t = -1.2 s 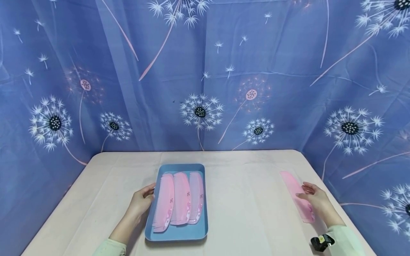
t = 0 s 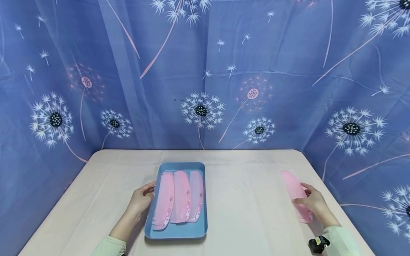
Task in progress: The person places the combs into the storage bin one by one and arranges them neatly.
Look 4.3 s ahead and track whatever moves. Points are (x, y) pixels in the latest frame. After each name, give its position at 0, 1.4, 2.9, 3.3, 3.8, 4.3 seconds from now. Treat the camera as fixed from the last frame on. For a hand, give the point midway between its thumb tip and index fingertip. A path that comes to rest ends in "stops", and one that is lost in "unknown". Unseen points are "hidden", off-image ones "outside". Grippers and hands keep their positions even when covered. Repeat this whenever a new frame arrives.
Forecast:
pink plastic comb: (296, 195) (283, 191) (249, 188) (241, 186) (234, 184) (221, 184)
right hand: (300, 192) (291, 189) (259, 184) (251, 182) (243, 181) (230, 180)

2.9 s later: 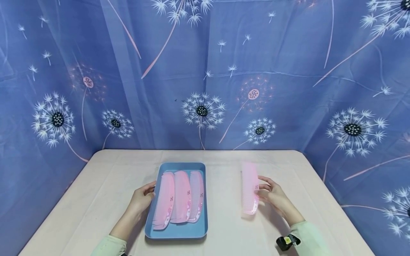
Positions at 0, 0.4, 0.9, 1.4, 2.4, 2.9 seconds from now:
pink plastic comb: (250, 188) (242, 186) (234, 185) (222, 184) (206, 190) (198, 195)
right hand: (259, 184) (251, 183) (243, 181) (230, 180) (213, 184) unknown

